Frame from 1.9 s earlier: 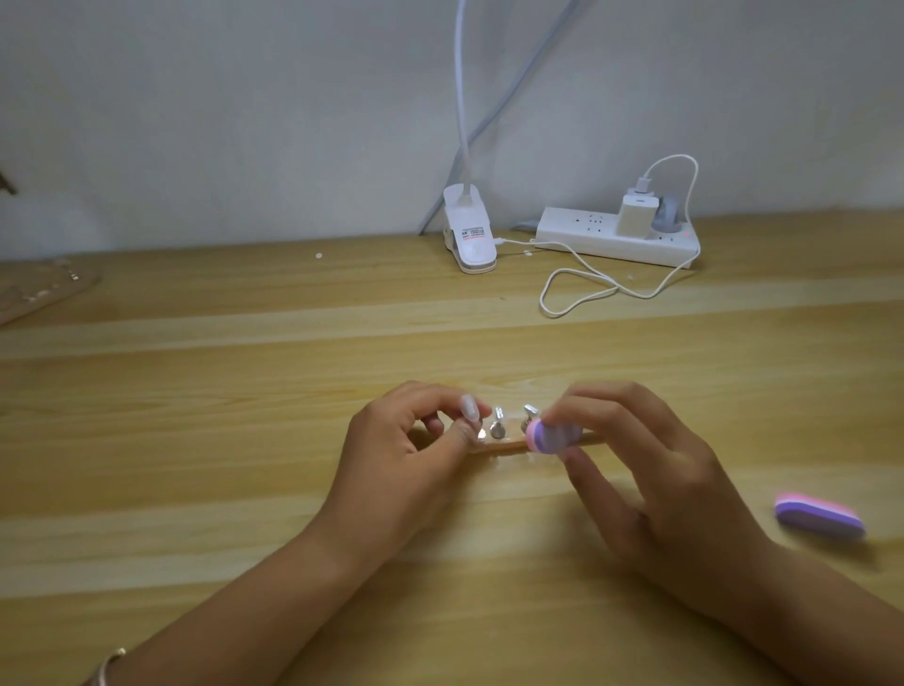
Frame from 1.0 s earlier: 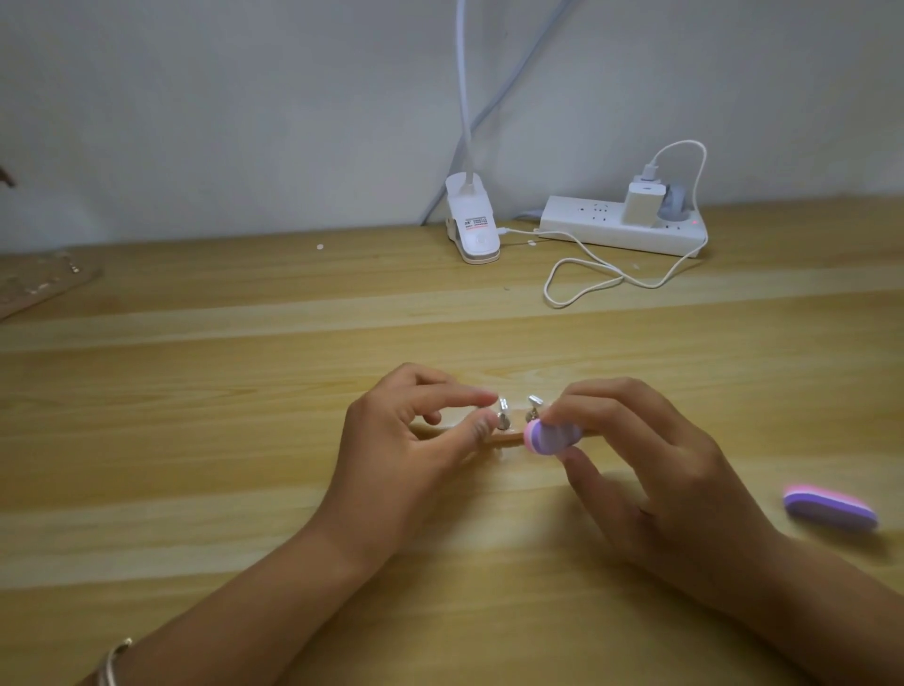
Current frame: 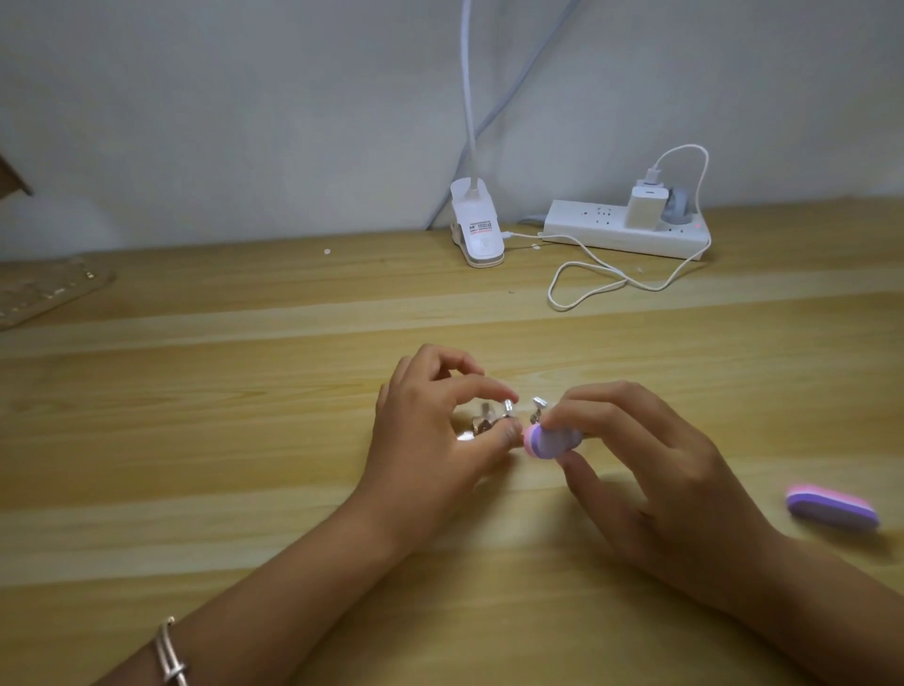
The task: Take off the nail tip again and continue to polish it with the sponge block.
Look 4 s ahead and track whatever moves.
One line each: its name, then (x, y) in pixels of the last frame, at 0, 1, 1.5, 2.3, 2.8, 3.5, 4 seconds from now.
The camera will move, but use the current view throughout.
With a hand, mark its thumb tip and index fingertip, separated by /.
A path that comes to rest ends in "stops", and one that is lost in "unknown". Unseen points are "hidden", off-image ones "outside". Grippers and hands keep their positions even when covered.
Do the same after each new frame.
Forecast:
pink and purple sponge block: (552, 440) (558, 479) (557, 462) (570, 445) (564, 454) (551, 480) (557, 463)
nail tip on metal peg: (508, 410) (545, 449) hidden hidden hidden (542, 447) hidden
left hand: (526, 423)/(524, 392) (542, 459)/(556, 454) (540, 460)/(567, 462) (533, 456)/(559, 461) (538, 454)/(560, 464) (543, 449)/(549, 479) (533, 458)/(554, 492)
right hand: (572, 446)/(552, 426) (593, 463)/(558, 452) (589, 450)/(565, 427) (599, 442)/(567, 417) (591, 448)/(563, 422) (577, 459)/(553, 448) (583, 449)/(558, 434)

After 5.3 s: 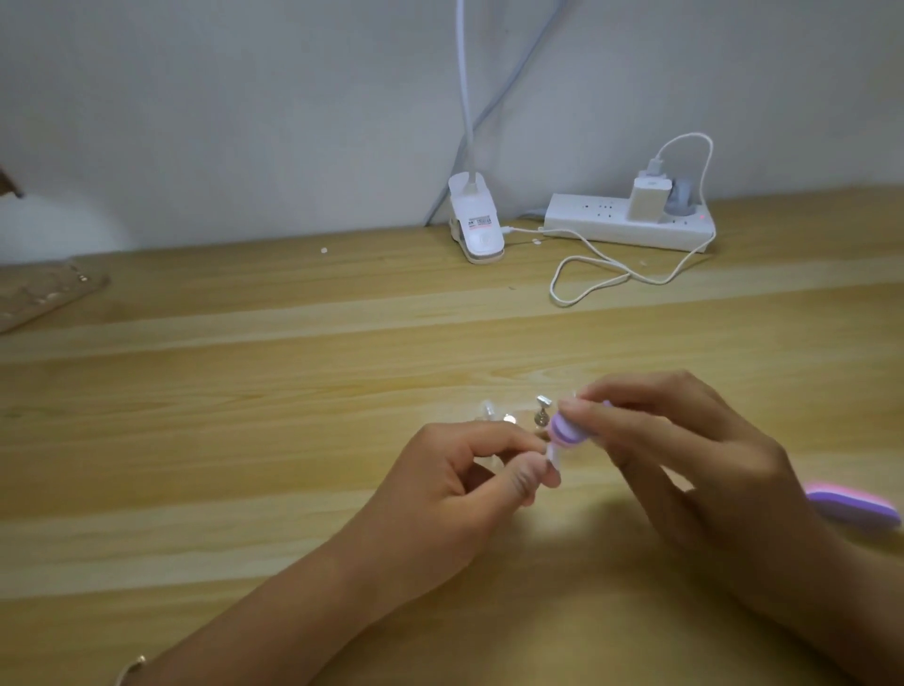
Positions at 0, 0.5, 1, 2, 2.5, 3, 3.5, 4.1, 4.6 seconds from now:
pink and purple sponge block: (572, 426) (555, 502) (592, 431) (595, 430) (549, 488) (582, 428) (598, 423) (609, 405) (562, 484)
nail tip on metal peg: (551, 453) (546, 467) (565, 477) (548, 454) (545, 448) (541, 441) (546, 446) (548, 470) hidden
left hand: (541, 463)/(561, 492) (560, 485)/(589, 476) (556, 478)/(574, 477) (537, 458)/(555, 488) (556, 469)/(576, 490) (529, 447)/(552, 477) (535, 452)/(559, 488) (532, 469)/(560, 519) (540, 471)/(548, 528)
right hand: (617, 424)/(574, 399) (601, 475)/(549, 453) (626, 431)/(585, 413) (613, 430)/(593, 424) (593, 472)/(548, 460) (628, 428)/(585, 411) (620, 427)/(592, 408) (633, 409)/(600, 390) (598, 466)/(554, 454)

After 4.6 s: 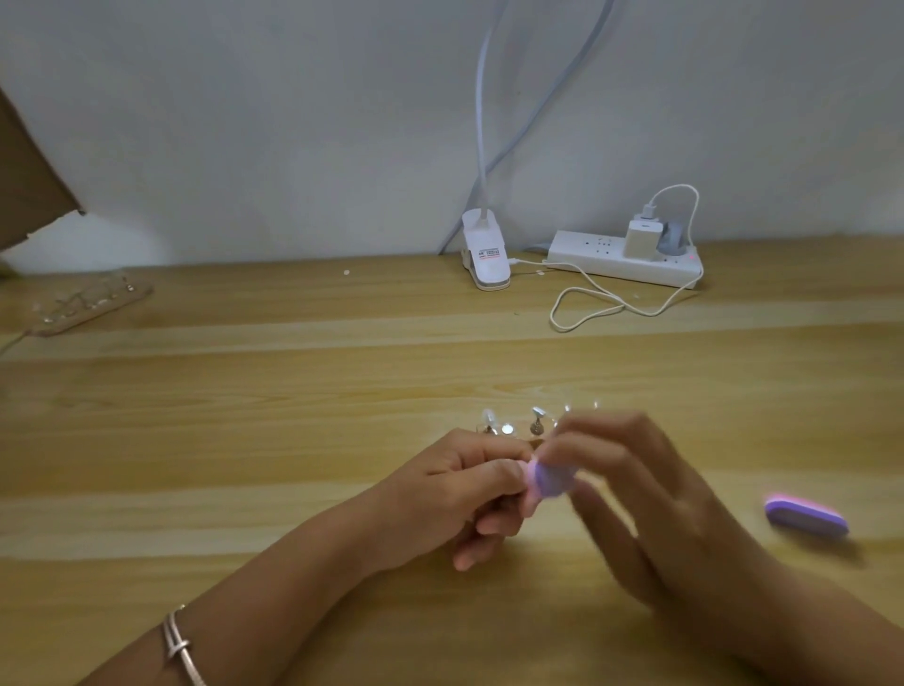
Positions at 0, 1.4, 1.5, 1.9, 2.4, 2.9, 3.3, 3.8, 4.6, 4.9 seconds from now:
pink and purple sponge block: (549, 477) (599, 414) (557, 469) (539, 491) (573, 441) (598, 428) (584, 440) (537, 489) (563, 449) (564, 454)
left hand: (531, 466)/(535, 513) (539, 467)/(544, 509) (542, 469)/(552, 499) (544, 482)/(562, 482) (542, 479)/(559, 481) (539, 470)/(557, 485) (542, 475)/(555, 497) (539, 482)/(555, 503) (532, 473)/(536, 500) (528, 474)/(534, 505)
right hand: (581, 464)/(543, 450) (615, 427)/(592, 402) (580, 465)/(555, 440) (575, 473)/(538, 456) (604, 438)/(574, 424) (614, 433)/(592, 415) (597, 446)/(576, 424) (573, 478)/(538, 459) (588, 446)/(562, 421) (588, 451)/(563, 433)

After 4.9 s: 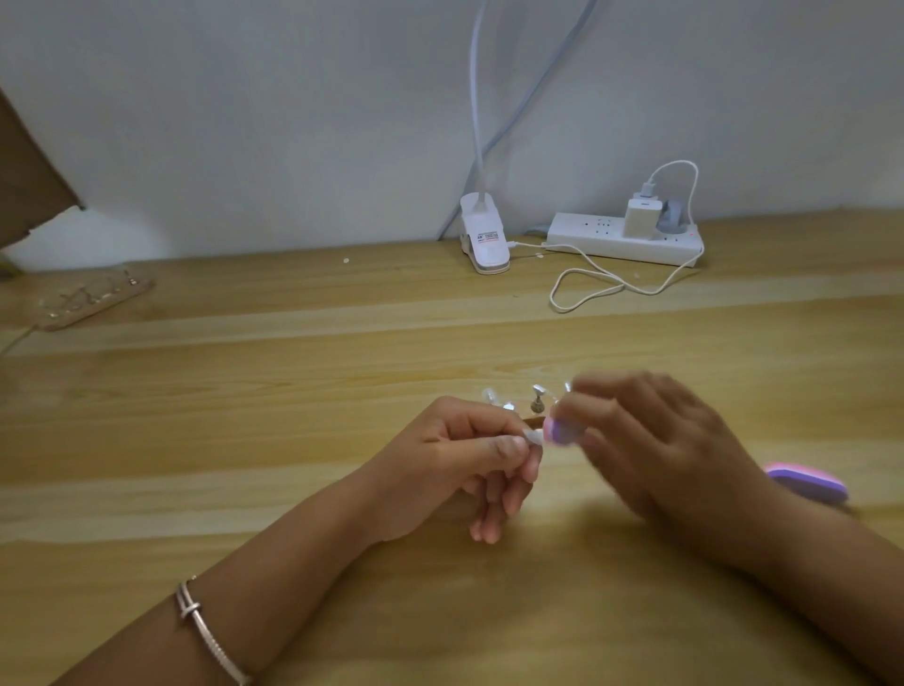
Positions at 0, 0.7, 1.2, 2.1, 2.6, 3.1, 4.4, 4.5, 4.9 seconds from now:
pink and purple sponge block: (564, 429) (565, 409) (568, 412) (575, 402) (572, 405) (616, 359) (565, 432) (550, 453) (566, 421)
nail tip on metal peg: (533, 437) (519, 388) (508, 395) (507, 395) (512, 389) (491, 399) stops
left hand: (527, 448)/(534, 477) (521, 395)/(529, 394) (518, 404)/(516, 397) (506, 405)/(509, 394) (521, 404)/(521, 402) (517, 418)/(515, 404) (535, 427)/(544, 432) (537, 425)/(546, 432) (536, 426)/(544, 447)
right hand: (587, 425)/(561, 407) (580, 416)/(566, 392) (579, 420)/(565, 394) (585, 411)/(570, 394) (582, 423)/(566, 398) (609, 371)/(615, 360) (592, 427)/(564, 400) (592, 435)/(559, 405) (599, 414)/(569, 387)

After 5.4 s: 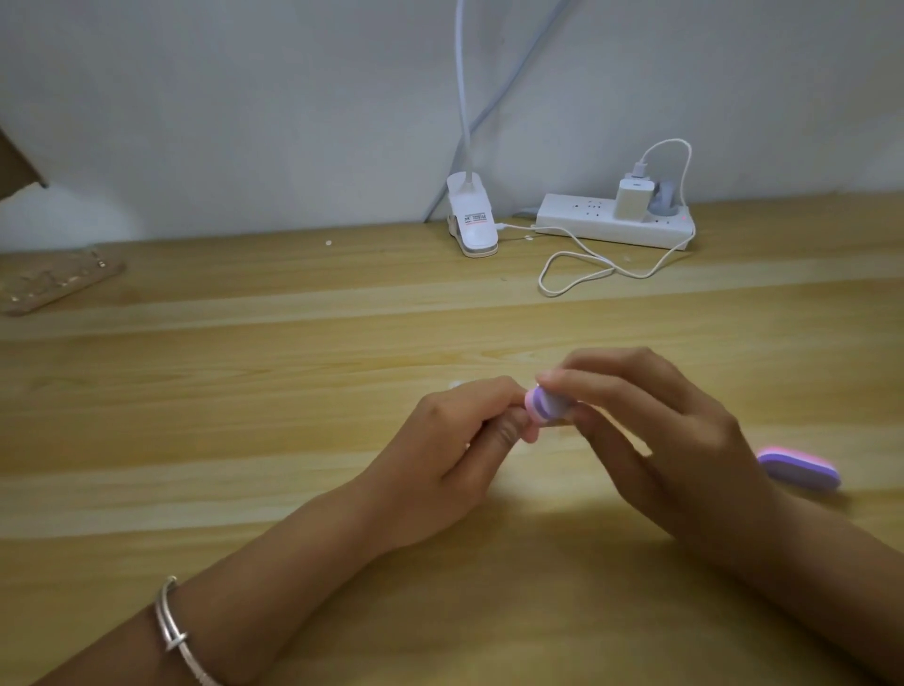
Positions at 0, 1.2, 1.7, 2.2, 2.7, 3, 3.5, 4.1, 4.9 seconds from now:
pink and purple sponge block: (548, 405) (558, 389) (532, 427) (558, 398) (542, 421) (528, 436) (597, 359) (570, 380) (537, 413)
left hand: (522, 401)/(528, 431) (522, 420)/(530, 431) (530, 416)/(534, 425) (515, 403)/(536, 432) (512, 404)/(528, 435) (517, 404)/(534, 433) (522, 417)/(540, 428) (526, 417)/(535, 410) (516, 410)/(528, 400)
right hand: (577, 393)/(549, 371) (593, 387)/(565, 363) (574, 409)/(539, 389) (581, 395)/(562, 368) (582, 402)/(549, 391) (572, 416)/(537, 404) (615, 365)/(591, 335) (596, 377)/(572, 356) (569, 403)/(543, 388)

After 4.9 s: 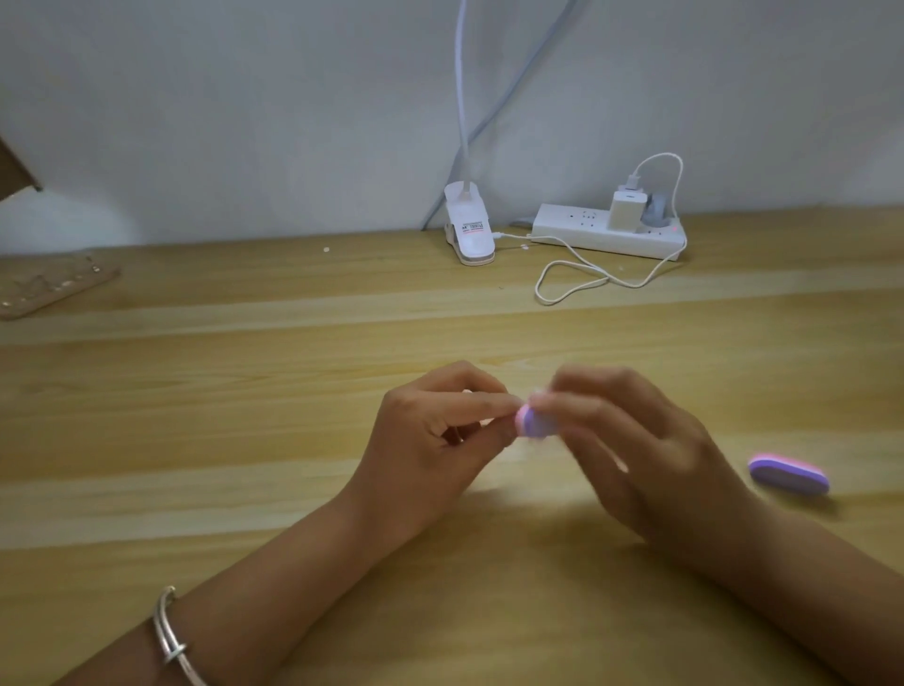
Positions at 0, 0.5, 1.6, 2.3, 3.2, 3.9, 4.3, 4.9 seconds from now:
pink and purple sponge block: (537, 420) (525, 438) (518, 445) (548, 410) (547, 410) (538, 414) (516, 434) (523, 433)
right hand: (568, 410)/(542, 395) (552, 425)/(531, 408) (545, 436)/(526, 420) (569, 412)/(551, 391) (572, 407)/(545, 389) (563, 408)/(545, 398) (547, 425)/(526, 412) (560, 420)/(525, 404)

